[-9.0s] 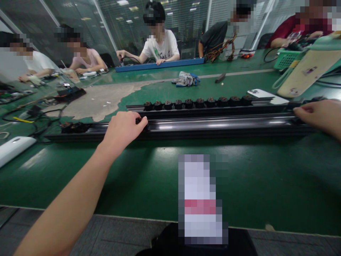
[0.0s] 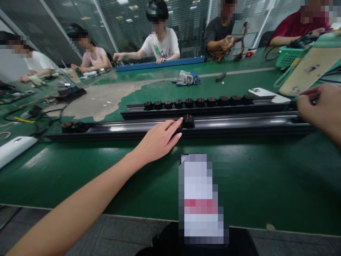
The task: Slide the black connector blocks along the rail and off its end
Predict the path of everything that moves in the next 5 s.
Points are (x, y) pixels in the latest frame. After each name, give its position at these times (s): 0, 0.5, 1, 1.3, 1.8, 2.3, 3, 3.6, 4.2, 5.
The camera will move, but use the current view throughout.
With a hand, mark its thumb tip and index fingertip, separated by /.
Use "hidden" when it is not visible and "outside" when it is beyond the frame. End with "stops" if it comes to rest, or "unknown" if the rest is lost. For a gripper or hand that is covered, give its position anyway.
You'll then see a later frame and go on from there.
black connector block: (189, 121) (190, 121) (191, 121) (191, 121) (192, 121) (192, 121) (200, 121) (201, 120) stops
left hand: (180, 135)/(181, 120) (180, 134)/(183, 121) (181, 134)/(184, 123) (181, 133)/(187, 120) (178, 133)/(187, 120) (181, 134)/(189, 124) (181, 135)/(194, 127) (178, 137)/(197, 127) (172, 123)/(175, 115) (167, 123)/(164, 116)

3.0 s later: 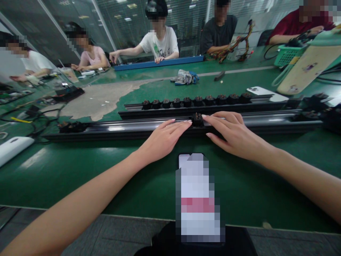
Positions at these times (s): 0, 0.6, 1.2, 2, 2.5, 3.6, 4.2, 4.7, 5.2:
black connector block: (197, 120) (198, 119) (198, 118) (200, 119) (208, 119) (217, 118) (220, 117) (220, 117) (228, 115)
left hand: (178, 134)/(192, 126) (176, 137)/(194, 127) (170, 122)/(172, 114) (165, 123)/(162, 115) stops
right hand: (211, 137)/(200, 118) (211, 136)/(197, 122) (210, 134)/(199, 120) (205, 136)/(195, 125) (209, 132)/(202, 125) (215, 127)/(211, 129) (218, 126)/(209, 118) (217, 126)/(210, 122) (221, 123)/(219, 124)

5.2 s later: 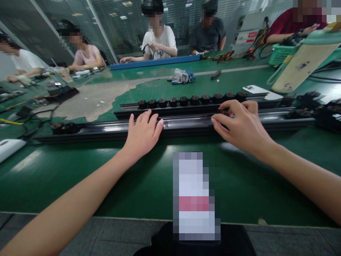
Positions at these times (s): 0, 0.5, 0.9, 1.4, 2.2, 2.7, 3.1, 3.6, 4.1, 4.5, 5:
black connector block: (223, 114) (226, 113) (228, 112) (229, 114) (232, 115) (235, 114) (241, 113) (242, 112) (243, 112) (245, 112) (247, 112)
right hand: (217, 121)/(215, 123) (219, 119)/(217, 122) (220, 119)/(219, 122) (222, 117)/(220, 120) (221, 117)/(221, 116) (225, 115)/(225, 113) (230, 114)/(230, 115) (229, 115)/(233, 109) (229, 115)/(237, 110) (233, 115)/(239, 109) (236, 115)/(241, 113)

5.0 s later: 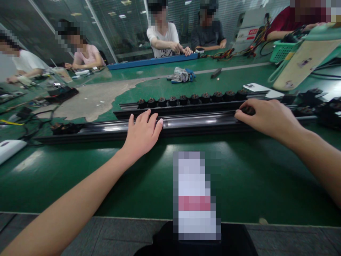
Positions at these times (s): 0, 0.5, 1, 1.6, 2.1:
black connector block: (248, 110) (250, 110) (252, 110) (254, 109) (255, 109)

